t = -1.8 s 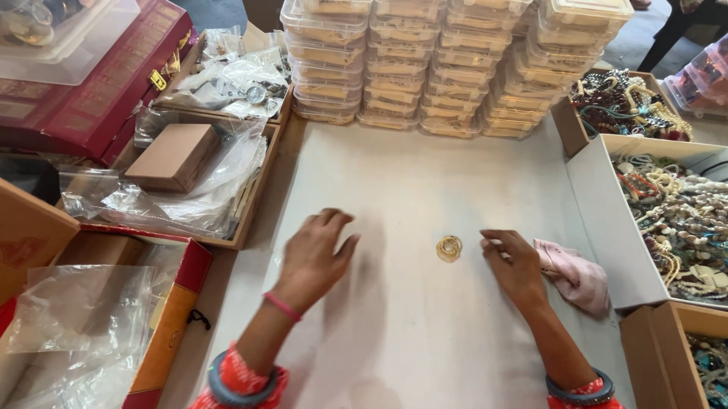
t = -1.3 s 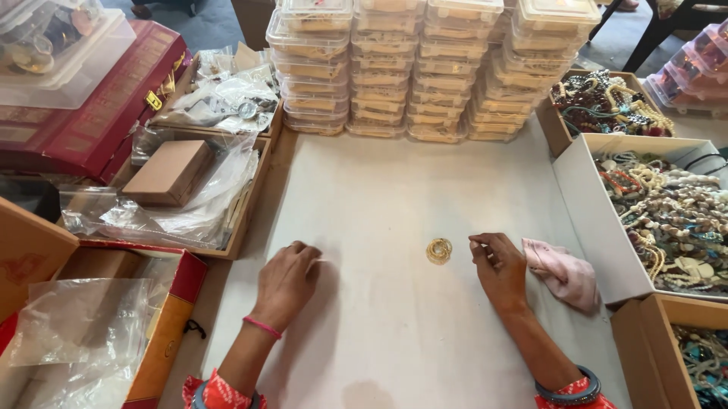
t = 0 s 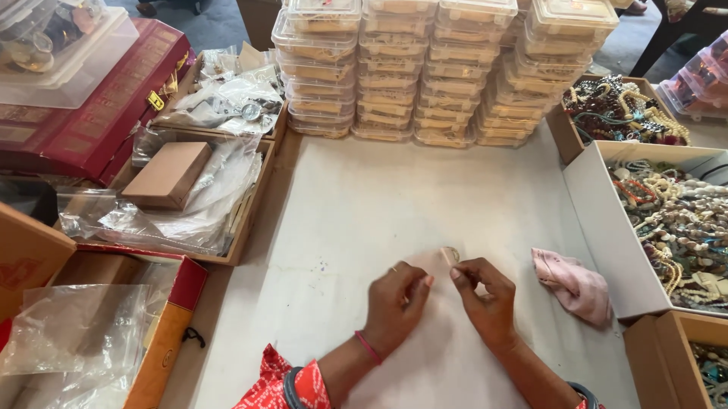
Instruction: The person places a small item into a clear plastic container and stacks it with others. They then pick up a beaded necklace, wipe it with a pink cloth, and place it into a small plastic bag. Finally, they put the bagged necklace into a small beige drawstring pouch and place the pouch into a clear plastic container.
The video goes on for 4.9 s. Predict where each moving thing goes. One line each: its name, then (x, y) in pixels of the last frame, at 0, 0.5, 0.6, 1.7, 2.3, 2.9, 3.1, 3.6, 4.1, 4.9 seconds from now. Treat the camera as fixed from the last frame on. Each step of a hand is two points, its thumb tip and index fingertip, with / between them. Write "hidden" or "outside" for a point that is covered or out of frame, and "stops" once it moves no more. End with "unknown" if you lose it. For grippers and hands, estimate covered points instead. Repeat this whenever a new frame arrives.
coiled gold necklace: (449, 256) (449, 256) (449, 256) (449, 256) (449, 256) (449, 256) (441, 259) (439, 258) (444, 256) (412, 278)
small clear plastic bag: (439, 275) (435, 293) (436, 293) (437, 289) (435, 278) (420, 264) (420, 263) (417, 268) stops
left hand: (427, 275)/(421, 275) (434, 279)/(429, 277) (435, 280)/(429, 278) (449, 307)/(436, 247) (443, 298)/(430, 250) (432, 280)/(408, 235) (432, 281)/(409, 236) (433, 287)/(414, 241) stops
right hand: (454, 271)/(455, 270) (439, 286)/(437, 276) (438, 286)/(437, 276) (452, 282)/(446, 278) (437, 286)/(431, 287) (455, 252)/(455, 240) (446, 255)/(449, 247) (448, 256)/(451, 249) (452, 253)/(449, 244) (424, 261)/(425, 244)

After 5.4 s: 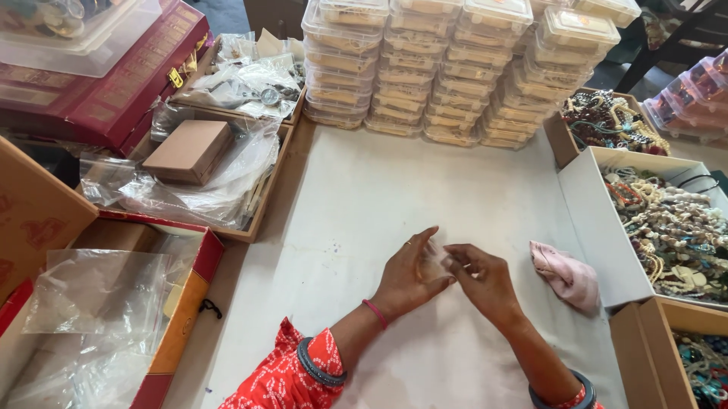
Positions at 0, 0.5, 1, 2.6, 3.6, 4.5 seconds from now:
coiled gold necklace: (431, 269) (443, 275) (442, 276) (455, 266) stops
small clear plastic bag: (433, 265) (442, 272) (438, 273) (458, 259) stops
left hand: (450, 277)/(435, 230) (435, 254)/(441, 263) (434, 255)/(440, 264) unknown
right hand: (447, 264)/(446, 249) (466, 256)/(458, 251) (463, 262)/(455, 266) (483, 262)/(484, 251) (468, 252)/(481, 241) (469, 252)/(480, 242)

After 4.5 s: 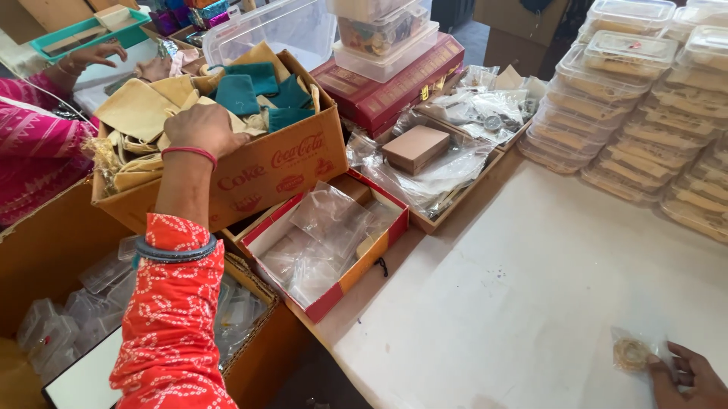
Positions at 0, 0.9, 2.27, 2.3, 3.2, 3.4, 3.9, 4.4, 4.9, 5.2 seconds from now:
beige drawstring pouch: hidden (515, 212) (578, 303) (578, 299) (596, 320) (575, 313) (578, 297) (603, 328) (574, 347) (581, 331)
left hand: (251, 140)/(225, 133) (513, 234)/(501, 236) (587, 346)/(588, 342) (580, 337)/(585, 329) (578, 356)/(596, 280) (597, 361)/(564, 324) (566, 321)/(553, 320) (585, 386)/(618, 297) (561, 386)/(611, 309) (566, 358)/(607, 285)
right hand: (652, 358)/(677, 356) (656, 360)/(679, 345) (571, 361)/(587, 343) (573, 360)/(587, 345) (602, 360)/(601, 345) (588, 363)/(593, 347) (588, 354)/(599, 338) (588, 358)/(592, 354) (578, 379)/(580, 375) (613, 367)/(624, 357)

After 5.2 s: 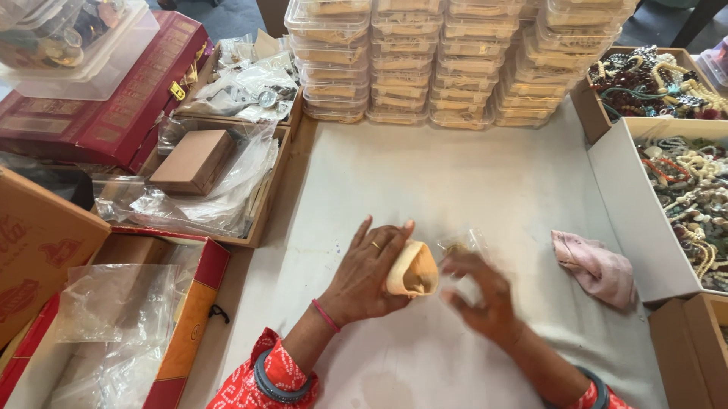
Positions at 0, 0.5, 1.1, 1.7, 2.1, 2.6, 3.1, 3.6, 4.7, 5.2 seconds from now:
coiled gold necklace: (455, 250) (455, 250) (443, 269) (442, 277) hidden hidden hidden hidden hidden hidden
small clear plastic bag: (460, 247) (460, 247) (445, 267) (442, 273) (436, 278) hidden hidden hidden hidden hidden
beige drawstring pouch: (412, 269) (410, 268) (411, 271) (411, 277) (410, 282) (399, 277) (365, 273) (367, 282) (416, 266) (388, 305)
left hand: (414, 297)/(409, 221) (412, 296)/(405, 221) (423, 295)/(408, 223) (432, 303)/(414, 228) (435, 309)/(425, 235) (440, 306)/(411, 260) (422, 290)/(408, 299) (423, 290)/(406, 298) (392, 248)/(372, 209) (398, 273)/(417, 245)
right hand: (448, 281)/(451, 268) (474, 248)/(478, 240) (465, 262)/(475, 244) (449, 272)/(458, 254) (443, 283)/(448, 275) (435, 288)/(427, 276) (427, 303)/(423, 294) (435, 293)/(435, 287) (460, 267)/(466, 273) (451, 292)/(455, 283)

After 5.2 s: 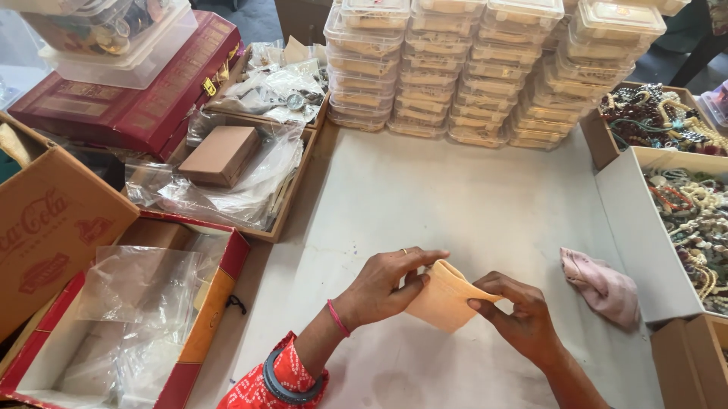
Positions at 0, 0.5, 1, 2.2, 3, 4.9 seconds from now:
beige drawstring pouch: (448, 298) (438, 289) (434, 282) (488, 272) stops
left hand: (423, 277)/(443, 252) (411, 260)/(416, 255) (393, 240)/(393, 241) (407, 250)/(396, 218) (430, 294)/(427, 250) unknown
right hand: (470, 301)/(474, 293) (480, 281)/(479, 270) (499, 269)/(499, 269) (521, 258)/(522, 247) (501, 262)/(521, 236) (487, 281)/(494, 254)

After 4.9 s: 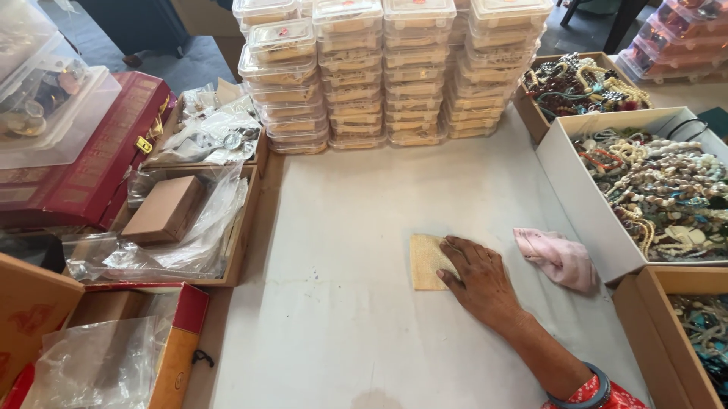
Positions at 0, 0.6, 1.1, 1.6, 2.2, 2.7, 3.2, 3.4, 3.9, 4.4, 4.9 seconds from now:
clear plastic lidded container: hidden hidden outside (285, 293) (374, 280) (378, 270) (370, 248) (370, 249) (366, 244) (370, 247) (362, 241)
pink cloth: (556, 258) (556, 258) (556, 258) (556, 258) (556, 258) (556, 258) (534, 240) (512, 225) (365, 284) (386, 273) (369, 289)
right hand: (441, 273)/(444, 245) (443, 274)/(445, 246) (440, 271)/(443, 245) (435, 273)/(437, 245) (419, 286)/(415, 261) (407, 275)/(404, 257) (523, 253)/(521, 230) (500, 244)/(500, 220) (368, 291)/(354, 272) (382, 283)/(375, 264) (372, 293)/(359, 282)

